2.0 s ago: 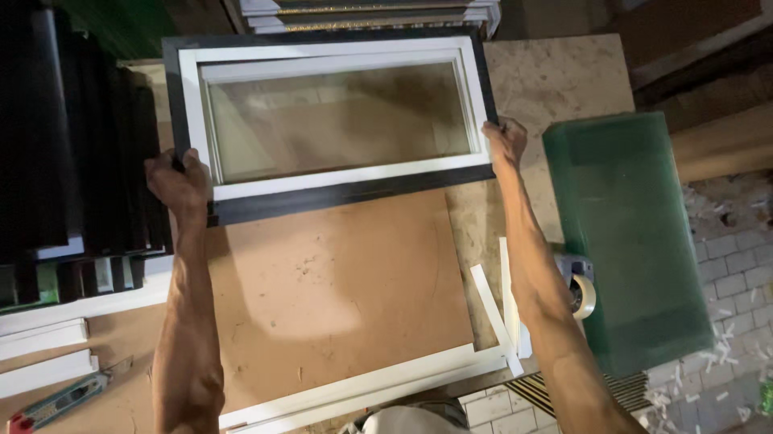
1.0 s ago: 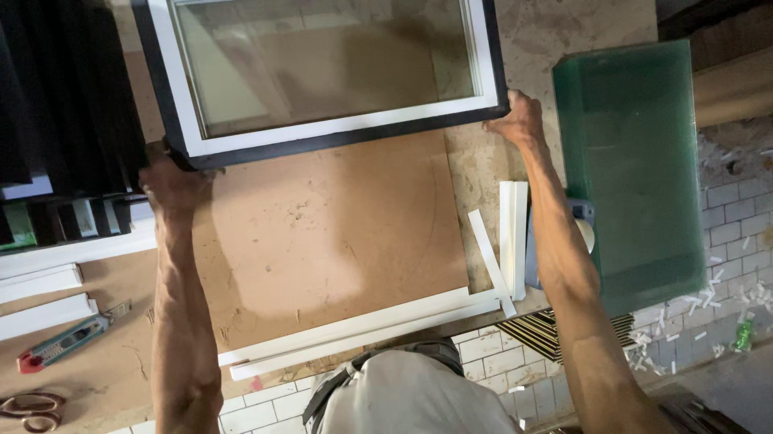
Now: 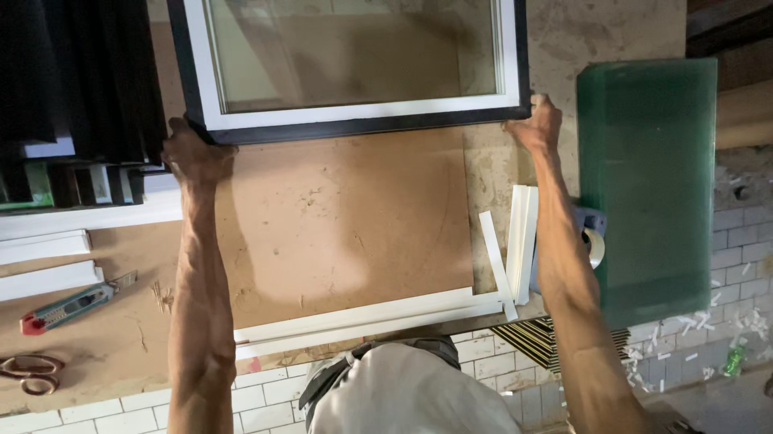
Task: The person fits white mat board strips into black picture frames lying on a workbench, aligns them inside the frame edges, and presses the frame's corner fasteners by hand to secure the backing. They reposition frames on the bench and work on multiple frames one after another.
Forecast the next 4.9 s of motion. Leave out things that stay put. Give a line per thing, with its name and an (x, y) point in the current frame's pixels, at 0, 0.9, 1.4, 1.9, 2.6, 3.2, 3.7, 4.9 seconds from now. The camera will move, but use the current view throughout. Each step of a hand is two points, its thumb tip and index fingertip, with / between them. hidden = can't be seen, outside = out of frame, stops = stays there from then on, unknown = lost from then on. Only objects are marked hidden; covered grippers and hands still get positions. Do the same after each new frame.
black picture frame with white mat and glass: (356, 36) (350, 43) (342, 48) (347, 50) (371, 177) stops
left hand: (244, 134)/(188, 113) (242, 140)/(205, 131) (228, 139)/(204, 130) (221, 130)/(209, 123) (372, 301)/(366, 275) (385, 340)/(386, 332) (395, 377)/(401, 367) (455, 400)/(471, 370)
right hand: (495, 117)/(527, 85) (490, 116)/(511, 99) (497, 123)/(520, 111) (494, 122)/(520, 107) (446, 326)/(450, 306) (456, 410)/(459, 400) (559, 368)/(554, 364) (432, 417)/(448, 397)

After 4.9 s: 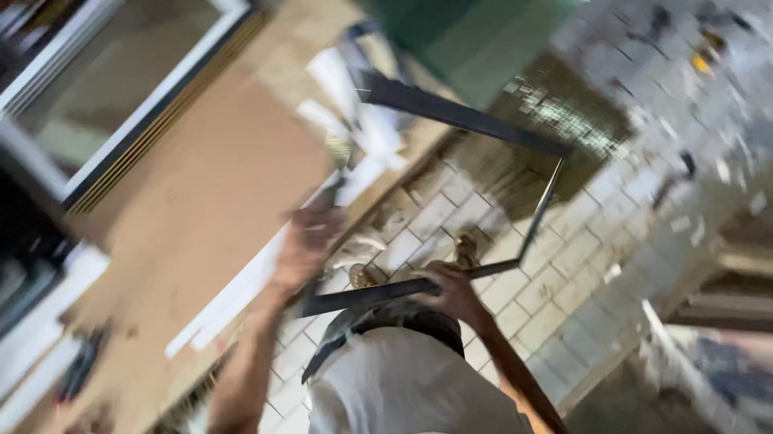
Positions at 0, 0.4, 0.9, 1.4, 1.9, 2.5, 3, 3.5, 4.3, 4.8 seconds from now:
plain black picture frame: (429, 199) (248, 225) (229, 199) (210, 202) (208, 206) (226, 183) (226, 166) (220, 164) (211, 174) (205, 175)
short white mat strip: (344, 127) (344, 127) (344, 127) (344, 127) (354, 130) (374, 96) (359, 82) (348, 77) (377, 95) (394, 98)
left hand: (329, 239)/(328, 204) (131, 296)/(138, 296) (263, 266)/(240, 247) (238, 276)/(227, 268) (247, 275)/(235, 270) (285, 254)/(267, 243) (285, 241)/(266, 232) (280, 240)/(263, 231) (296, 259)/(276, 246) (306, 274)/(294, 263)
right hand: (415, 297)/(416, 269) (386, 229)/(374, 206) (342, 170)/(327, 150) (385, 143)/(392, 127) (384, 136)/(395, 128) (416, 111)/(421, 107) (400, 97)/(403, 91) (386, 95)/(392, 89) (407, 105)/(414, 104) (419, 109)/(426, 109)

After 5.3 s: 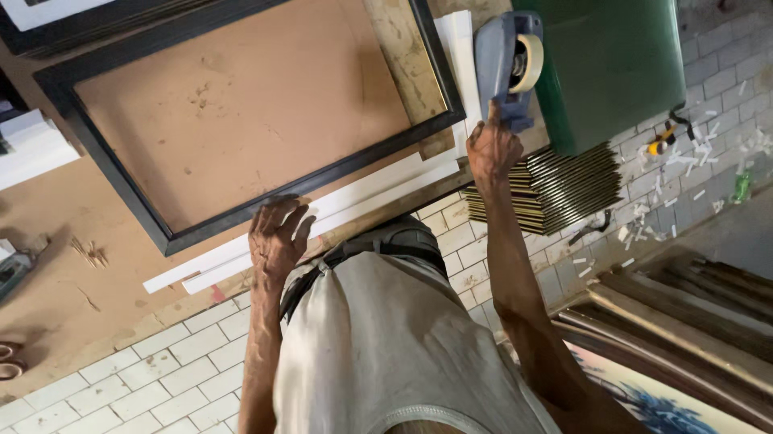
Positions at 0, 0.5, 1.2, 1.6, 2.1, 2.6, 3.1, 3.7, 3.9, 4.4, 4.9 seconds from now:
clear glass pane: hidden hidden outside outside (521, 67) (301, 106) (281, 114) (271, 106) (273, 104) (260, 97) (257, 94)
blue tape dispenser: (510, 69) (510, 69) (510, 69) (510, 69) (510, 69) (510, 69) (510, 69) (510, 69) (510, 55) (518, 66) (524, 59)
left hand: (310, 217)/(305, 207) (318, 204)/(316, 194) (344, 191)/(343, 186) (349, 193)/(349, 187) (276, 128)/(265, 105) (67, 152)/(83, 133) (131, 189)/(115, 177) (158, 175)/(128, 173) (171, 179)/(129, 173) (166, 180)/(120, 176) (160, 184)/(115, 175)
right hand: (480, 124)/(491, 106) (597, 112)/(609, 112) (617, 112)/(618, 122) (679, 112)/(680, 110) (756, 164)/outside (535, 82)/(530, 75) (425, 47)/(430, 13) (406, 51)/(417, 15) (445, 91)/(469, 59) (502, 118)/(536, 108) (447, 139)/(477, 116)

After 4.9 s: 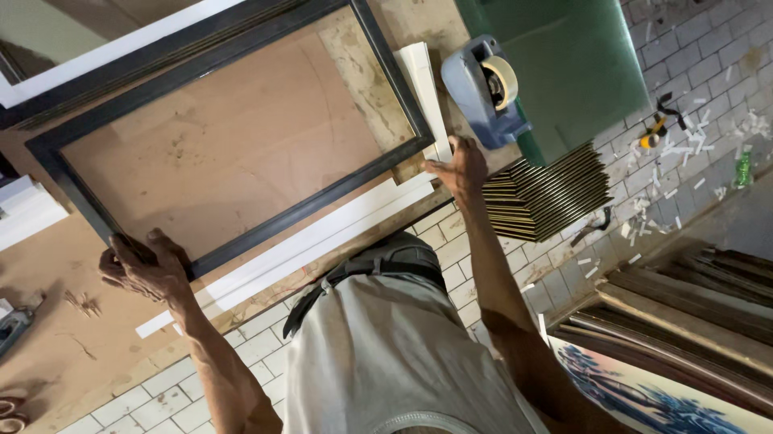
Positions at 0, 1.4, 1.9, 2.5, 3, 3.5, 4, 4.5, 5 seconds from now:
plain black picture frame: (236, 135) (236, 144) (241, 143) (244, 139) (258, 128) (258, 123) (237, 147) stops
left hand: (152, 235)/(108, 232) (162, 224)/(120, 224) (164, 220)/(130, 217) (122, 217)/(129, 217) (129, 206)/(132, 208) (183, 237)/(146, 226) (148, 244)/(123, 239) (142, 236)/(122, 229) (131, 248)/(115, 229)
right hand: (427, 163)/(453, 138) (421, 141)/(429, 117) (404, 129)/(415, 99) (418, 109)/(416, 98) (420, 95)/(423, 93) (416, 104)/(424, 84) (367, 143)/(381, 99) (305, 67)/(333, 10) (115, 232)/(69, 181)

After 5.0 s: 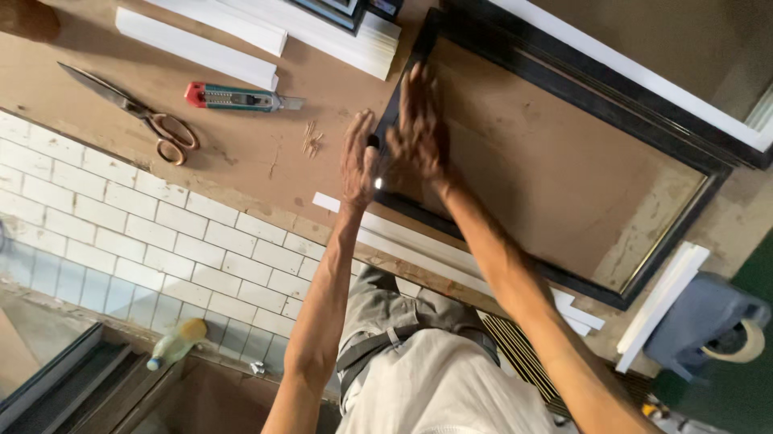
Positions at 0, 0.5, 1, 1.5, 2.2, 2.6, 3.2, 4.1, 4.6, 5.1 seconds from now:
long white mat strip: hidden hidden (452, 281) (453, 278) (457, 295) (460, 291) (474, 293) (498, 245) stops
left hand: (372, 146)/(370, 115) (357, 139)/(355, 116) (389, 186)/(391, 176) (448, 293)/(461, 276) (446, 297)/(455, 282) (435, 290)/(445, 276) (428, 283)/(437, 267) (400, 217)/(399, 203) (399, 210)/(397, 185) (380, 202)/(375, 181)
right hand: (377, 124)/(403, 64) (449, 258)/(466, 225) (595, 333)/(616, 324) (558, 336)/(568, 319) (563, 351)/(567, 342) (574, 332)/(573, 324) (610, 334)/(611, 328) (605, 284)/(616, 279) (612, 278)/(621, 274) (602, 284)/(614, 282)

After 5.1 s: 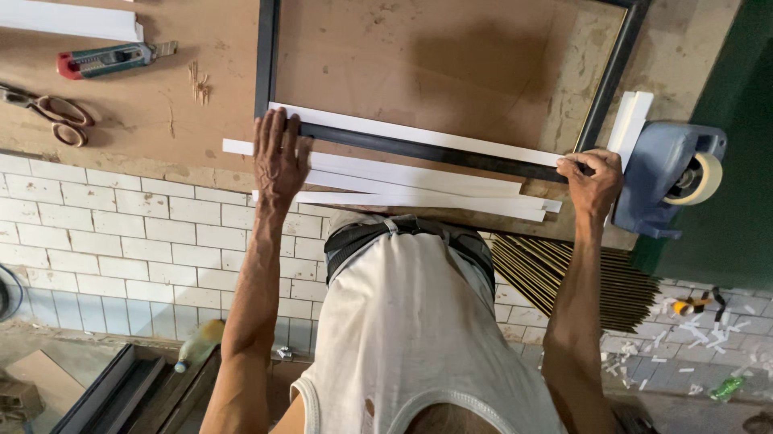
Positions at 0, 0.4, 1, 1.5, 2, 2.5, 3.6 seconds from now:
long white mat strip: (401, 201) (401, 201) (394, 206) (413, 202) (434, 177) (478, 174) (350, 8)
left hand: (308, 137)/(295, 115) (298, 138)/(287, 124) (373, 212)/(377, 194) (370, 209)/(373, 190) (346, 188)/(345, 164) (363, 176)/(366, 166) outside
right hand: (560, 163)/(571, 158) (563, 178)/(573, 172) (522, 218)/(532, 209) (579, 199)/(582, 189) (628, 163)/(638, 147) (670, 130)/(690, 116) (588, 97)/(586, 90)

